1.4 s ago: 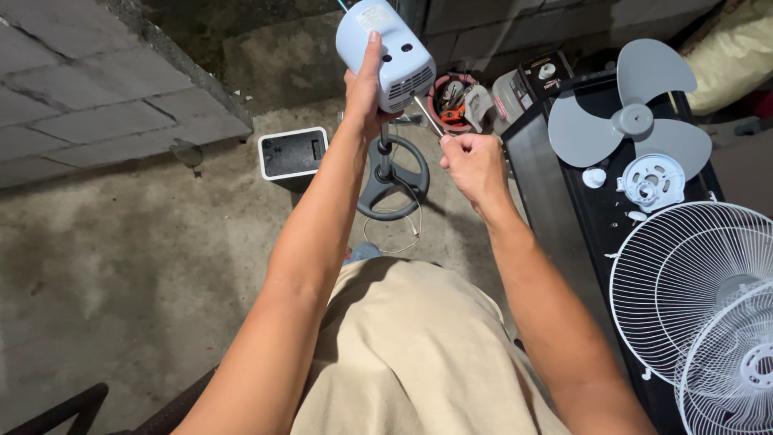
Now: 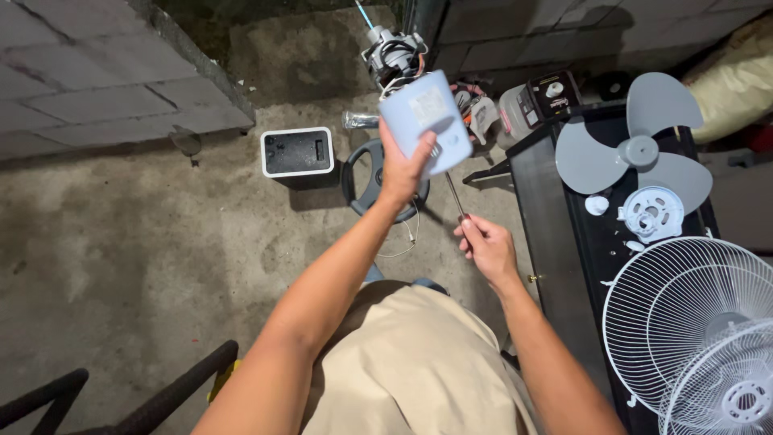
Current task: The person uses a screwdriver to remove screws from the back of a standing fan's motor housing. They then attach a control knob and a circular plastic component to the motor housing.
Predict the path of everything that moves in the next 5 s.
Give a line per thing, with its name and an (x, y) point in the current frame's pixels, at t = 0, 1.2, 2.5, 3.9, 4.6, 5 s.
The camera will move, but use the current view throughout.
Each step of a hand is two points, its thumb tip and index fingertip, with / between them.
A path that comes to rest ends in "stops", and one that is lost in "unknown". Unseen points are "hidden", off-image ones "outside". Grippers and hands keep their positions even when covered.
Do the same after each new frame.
light blue motor housing cover: (426, 121) (426, 124) (405, 69) stops
red-handled screwdriver: (463, 213) (459, 219) (450, 163) stops
left hand: (432, 137)/(394, 105) (437, 143)/(391, 110) (392, 70)/(384, 63) (391, 66)/(389, 68) (395, 71)/(385, 65) (393, 65)/(390, 65)
right hand: (465, 223)/(457, 225) (462, 228)/(455, 224) (451, 171)/(445, 174) (448, 170)/(444, 178) (453, 172)/(453, 179) (448, 172)/(457, 160)

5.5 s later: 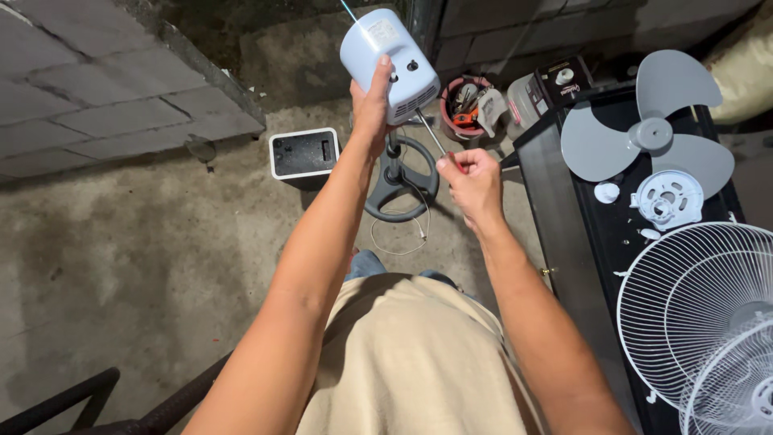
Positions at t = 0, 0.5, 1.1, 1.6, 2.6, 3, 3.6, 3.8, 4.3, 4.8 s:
left hand: (384, 58)/(385, 60) (385, 61)/(389, 62) (385, 62)/(385, 62) (385, 62)/(389, 65) (386, 67)/(390, 69) (390, 64)/(392, 65) (388, 64)/(396, 70) (388, 60)/(393, 63) (389, 36)/(372, 23) (396, 35)/(383, 23)
right hand: (442, 160)/(449, 162) (451, 154)/(442, 171) (443, 162)/(445, 168) (439, 163)/(446, 163) (437, 160)/(446, 164) (450, 147)/(438, 164) (449, 147)/(439, 164) (441, 149)/(445, 160) (435, 159)/(443, 151) (440, 158)/(450, 153)

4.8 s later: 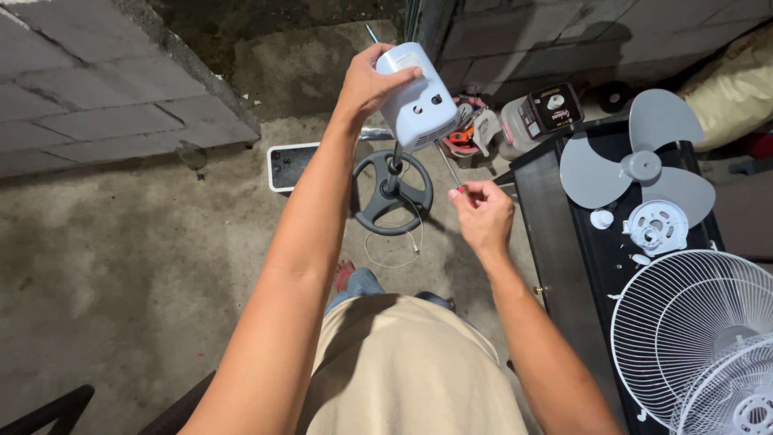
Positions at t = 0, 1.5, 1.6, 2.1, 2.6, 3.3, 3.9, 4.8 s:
left hand: (418, 74)/(403, 59) (417, 79)/(399, 60) (415, 78)/(400, 60) (415, 76)/(398, 58) (415, 78)/(399, 60) (418, 80)/(402, 62) (419, 93)/(404, 62) (423, 96)/(408, 66)
right hand: (453, 192)/(462, 188) (453, 191)/(456, 195) (459, 189)/(450, 201) (464, 183)/(456, 195) (465, 182)/(455, 184) (453, 195)/(453, 184) (451, 184)/(445, 163) (464, 141)/(449, 150)

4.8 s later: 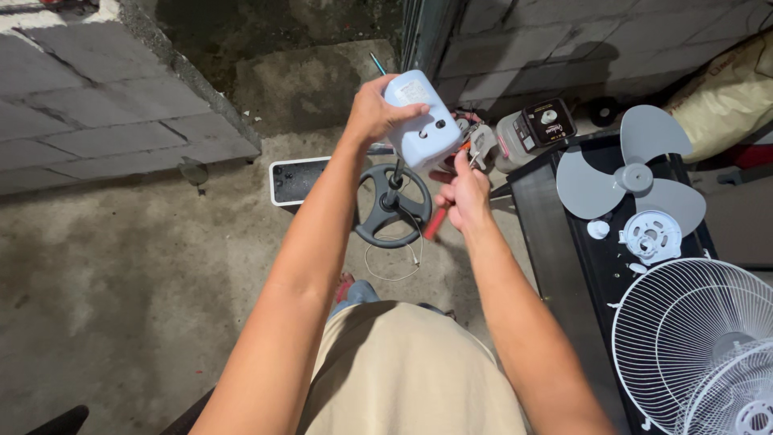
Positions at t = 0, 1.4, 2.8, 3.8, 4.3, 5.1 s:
light blue motor housing cover: (422, 118) (615, 270) (578, 242) (447, 156) (419, 143) (412, 126)
red-handled screwdriver: (452, 197) hidden (559, 292) (477, 236) (456, 213) (454, 203)
standing fan with motor, pole and round base: (396, 178) (495, 240) (484, 240) (416, 203) (403, 197) (402, 184)
left hand: (424, 111)/(409, 83) (662, 296)/(626, 250) (597, 249)/(580, 217) (434, 140)/(430, 119) (404, 123)/(405, 107) (405, 115)/(353, 87)
right hand: (464, 154)/(449, 163) (617, 277)/(603, 260) (604, 258)/(579, 255) (472, 199)/(469, 193) (449, 182)/(447, 181) (448, 179)/(452, 176)

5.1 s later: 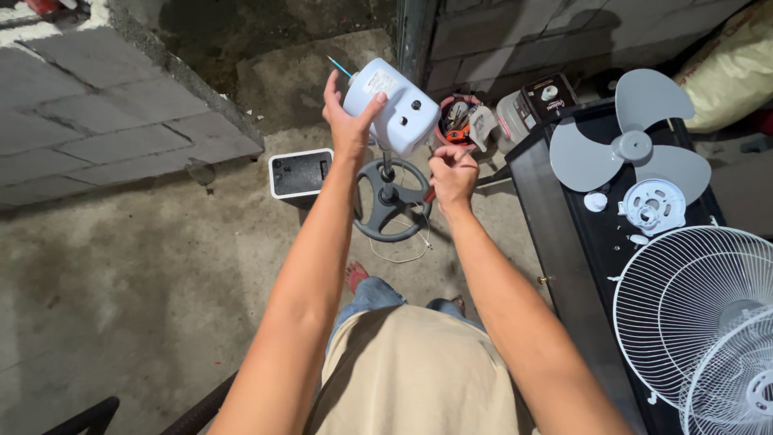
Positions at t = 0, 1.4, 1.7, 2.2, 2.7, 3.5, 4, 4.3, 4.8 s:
light blue motor housing cover: (391, 106) (395, 112) (399, 114) (412, 119) (412, 125) (408, 125) (394, 117) (401, 110) (390, 106)
red-handled screwdriver: (441, 181) (459, 151) (455, 162) (444, 170) (438, 174) (437, 175) (451, 181) (471, 187) (456, 189)
standing fan with motor, pole and round base: (388, 167) (380, 166) (372, 169) (354, 160) (345, 150) (341, 146) (334, 140) (356, 145) (391, 165)
left hand: (382, 95)/(330, 72) (388, 117)/(367, 114) (378, 125)/(359, 110) (392, 139)/(367, 115) (390, 149)/(360, 126) (379, 131)/(359, 110) (386, 128)/(344, 110) (406, 143)/(358, 128) (398, 100)/(348, 81)
right hand: (433, 158)/(437, 155) (435, 118)/(437, 113) (443, 118)/(437, 120) (460, 121)/(442, 131) (451, 129)/(447, 123) (450, 131)/(450, 125) (480, 135)/(451, 142) (462, 157)/(467, 150) (435, 161)/(436, 153)

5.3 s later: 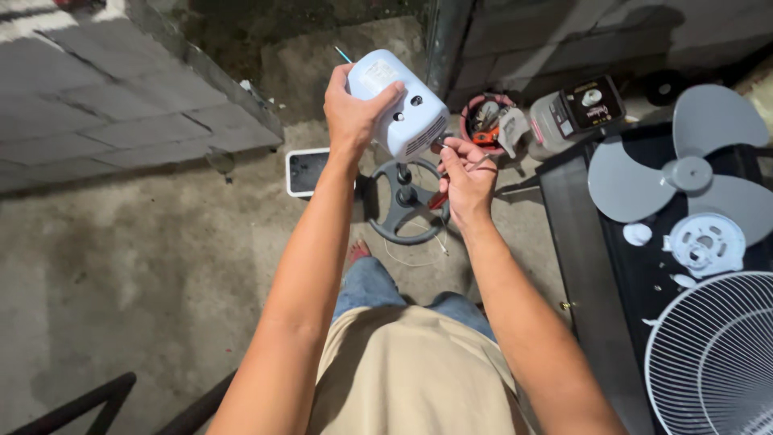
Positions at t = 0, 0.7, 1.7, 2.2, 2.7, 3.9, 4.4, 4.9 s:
light blue motor housing cover: (397, 103) (329, 23) (318, 15) (315, 25) hidden (315, 31) (314, 29) (307, 27)
red-handled screwdriver: (457, 181) (385, 108) (370, 60) (363, 59) (360, 60) (356, 61) (356, 59) (352, 71)
standing fan with motor, pole and round base: (403, 173) (369, 116) (357, 105) (352, 109) hidden (353, 116) (351, 112) (348, 106)
small silver screw: (443, 145) (363, 58) (344, 36) (335, 36) (330, 32) (325, 29) hidden hidden
left hand: (398, 87)/(362, 70) outside outside outside unknown
right hand: (445, 150)/(446, 142) (367, 67)/(370, 58) (350, 38)/(349, 33) (340, 42)/(341, 35) (335, 41)/(334, 36) (328, 37)/(330, 29) (325, 35)/(335, 29) (334, 46)/(340, 47)

